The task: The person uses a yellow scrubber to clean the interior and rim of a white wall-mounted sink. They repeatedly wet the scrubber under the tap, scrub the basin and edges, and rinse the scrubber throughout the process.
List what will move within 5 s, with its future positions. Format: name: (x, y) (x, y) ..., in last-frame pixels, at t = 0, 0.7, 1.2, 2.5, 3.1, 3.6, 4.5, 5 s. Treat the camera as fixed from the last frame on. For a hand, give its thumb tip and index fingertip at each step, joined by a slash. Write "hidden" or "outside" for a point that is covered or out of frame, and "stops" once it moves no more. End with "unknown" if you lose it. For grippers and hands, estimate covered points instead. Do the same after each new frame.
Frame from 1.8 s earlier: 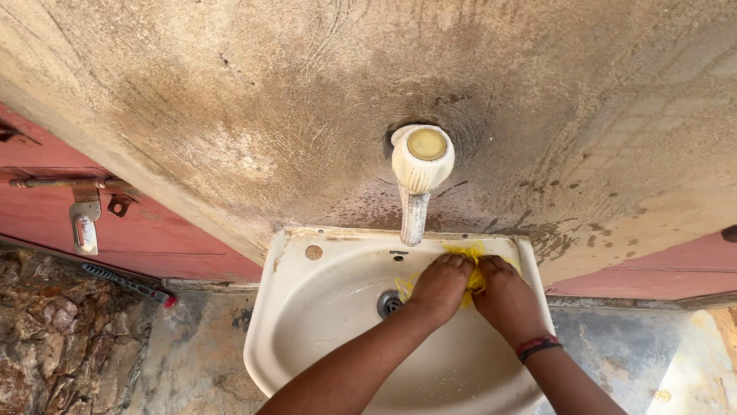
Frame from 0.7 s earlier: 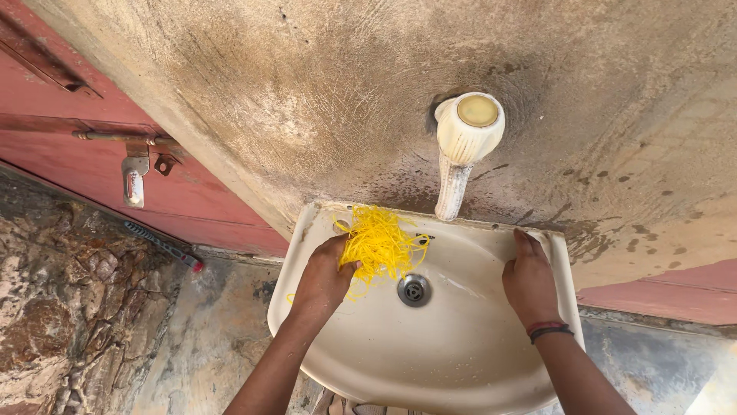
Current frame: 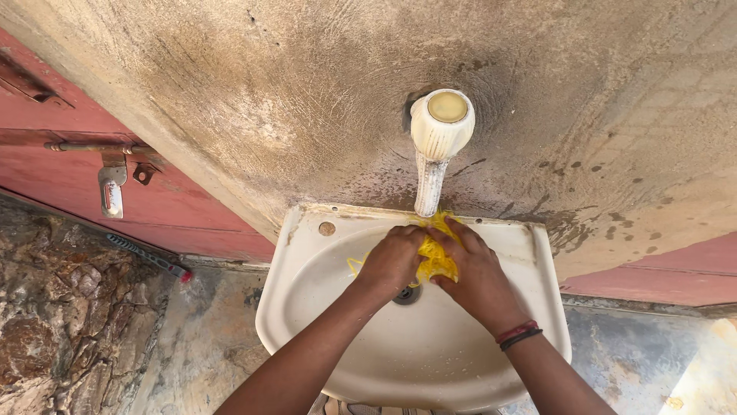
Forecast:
yellow stringy scrubber: (435, 254) (498, 244) (506, 249) (525, 246) (526, 250) (537, 271) (532, 245) (540, 269)
left hand: (417, 259)/(422, 238) (478, 248)/(488, 230) (483, 254)/(493, 245) (509, 240)/(513, 234) (504, 257)/(513, 244) (516, 272)/(523, 264) (517, 260)/(517, 230) (526, 287)/(530, 261)
right hand: (435, 280)/(429, 224) (508, 253)/(502, 232) (515, 260)/(512, 240) (533, 246)/(530, 224) (539, 261)/(531, 240) (543, 279)/(540, 257) (546, 253)/(533, 233) (549, 286)/(544, 232)

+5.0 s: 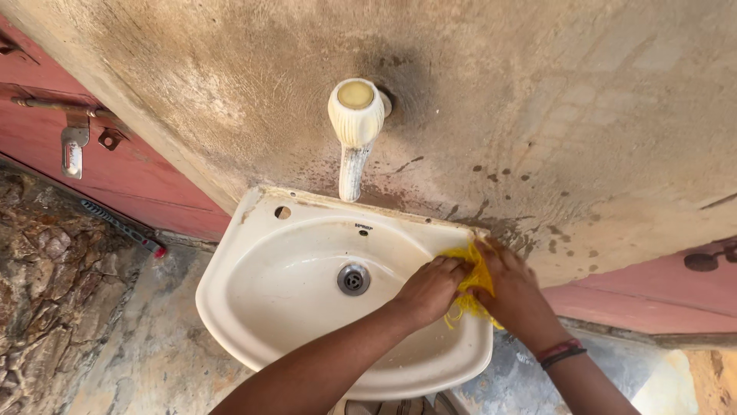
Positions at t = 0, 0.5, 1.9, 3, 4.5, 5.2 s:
yellow stringy scrubber: (472, 277) (457, 256) (473, 252) (442, 248) (417, 246) (416, 249)
left hand: (456, 293)/(465, 269) (441, 261)/(446, 253) (455, 254)/(465, 235) (424, 260)/(432, 246) (395, 250)/(407, 242) (404, 253)/(412, 245)
right hand: (478, 295)/(480, 241) (470, 264)/(463, 244) (480, 263)/(477, 236) (441, 269)/(443, 249) (408, 264)/(418, 239) (409, 263)/(419, 244)

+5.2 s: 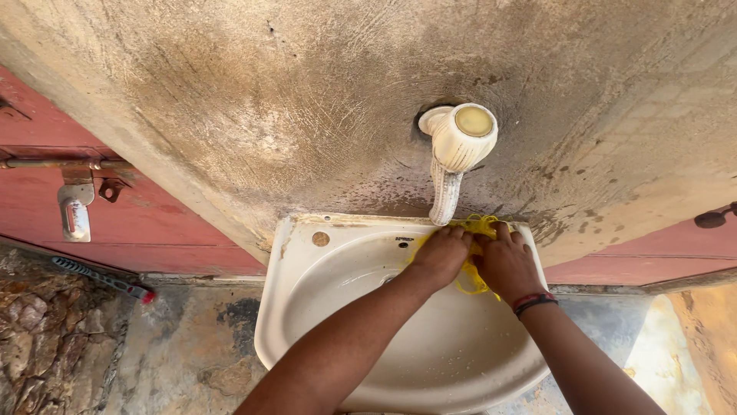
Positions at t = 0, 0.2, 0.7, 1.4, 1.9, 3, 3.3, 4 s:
yellow stringy scrubber: (474, 244) (513, 246) (481, 237) (383, 238) (463, 256) (369, 242) (408, 247) (453, 254)
left hand: (461, 251)/(464, 241) (498, 259)/(500, 249) (460, 250)/(465, 228) (367, 257)/(373, 235) (444, 253)/(449, 244) (358, 257)/(362, 236) (392, 255)/(400, 237) (436, 248)/(447, 239)
right hand: (475, 260)/(478, 240) (500, 275)/(516, 242) (475, 253)/(474, 239) (397, 252)/(385, 238) (470, 261)/(464, 243) (382, 252)/(376, 238) (419, 255)/(411, 236) (454, 264)/(458, 240)

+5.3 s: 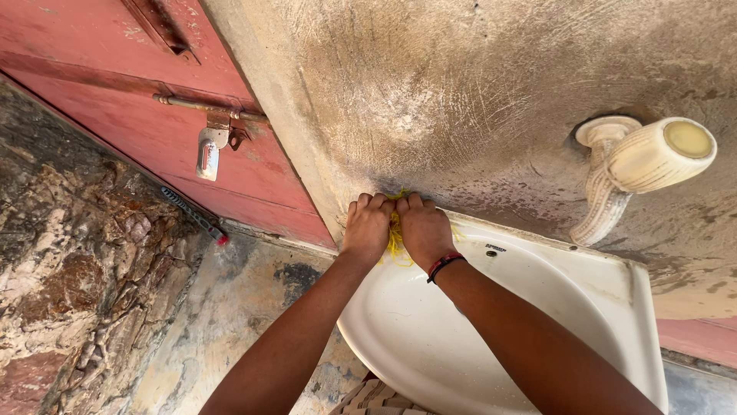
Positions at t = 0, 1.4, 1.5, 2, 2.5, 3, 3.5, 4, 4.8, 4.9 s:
yellow stringy scrubber: (395, 226) (391, 242) (391, 239) (383, 251) (388, 229) (396, 225) (399, 225) (392, 235) (394, 227) (394, 227)
left hand: (382, 220)/(391, 210) (378, 233)/(387, 222) (380, 225)/(389, 216) (376, 257)/(376, 233) (378, 221)/(386, 205) (379, 236)/(384, 212) (385, 232)/(397, 203) (376, 239)/(386, 226) (381, 220)/(388, 212) (380, 223)/(387, 215)
right hand: (409, 220)/(406, 209) (404, 233)/(403, 222) (404, 223)/(405, 212) (398, 246)/(394, 233) (402, 216)/(400, 205) (400, 248)/(395, 211) (410, 229)/(407, 212) (409, 243)/(402, 229) (409, 222)/(406, 211) (408, 225)/(406, 215)

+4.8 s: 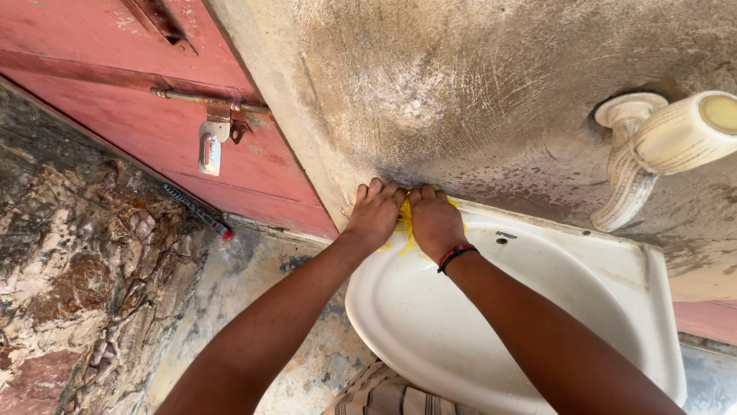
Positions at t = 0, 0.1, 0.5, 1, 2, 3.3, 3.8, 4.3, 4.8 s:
yellow stringy scrubber: (405, 217) (405, 217) (396, 240) (409, 223) (415, 226) (413, 223) (415, 221) (415, 227) (404, 239)
left hand: (392, 210)/(398, 202) (391, 213)/(398, 205) (381, 245)/(390, 231) (398, 213)/(404, 208) (403, 221)/(409, 213) (400, 219)/(406, 208) (401, 218)/(405, 205) (401, 225)/(405, 212) (393, 241)/(400, 224)
right hand: (420, 211)/(418, 200) (420, 214)/(418, 204) (411, 250)/(407, 235) (420, 222)/(422, 207) (428, 226)/(428, 210) (427, 225)/(428, 207) (428, 220)/(426, 204) (429, 225)/(426, 209) (421, 244)/(422, 226)

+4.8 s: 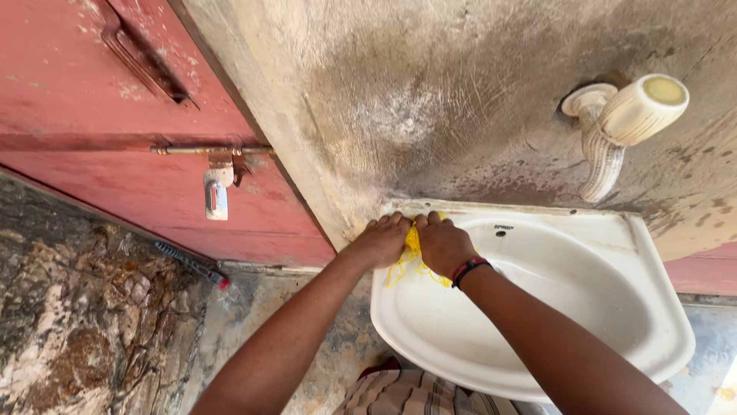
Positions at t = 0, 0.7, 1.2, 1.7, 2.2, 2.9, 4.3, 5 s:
yellow stringy scrubber: (412, 241) (415, 219) (426, 219) (435, 220) (460, 219) (439, 216) (424, 209) (418, 218)
left hand: (402, 245)/(405, 228) (399, 231)/(402, 211) (410, 232)/(416, 217) (415, 233)/(423, 213) (444, 228)/(448, 212) (419, 231)/(426, 214) (416, 218)/(421, 194) (413, 207)/(413, 196)
right hand: (429, 241)/(426, 226) (424, 236)/(416, 212) (431, 236)/(430, 216) (440, 237)/(439, 215) (462, 234)/(462, 213) (445, 233)/(442, 212) (432, 214)/(422, 197) (428, 227)/(427, 208)

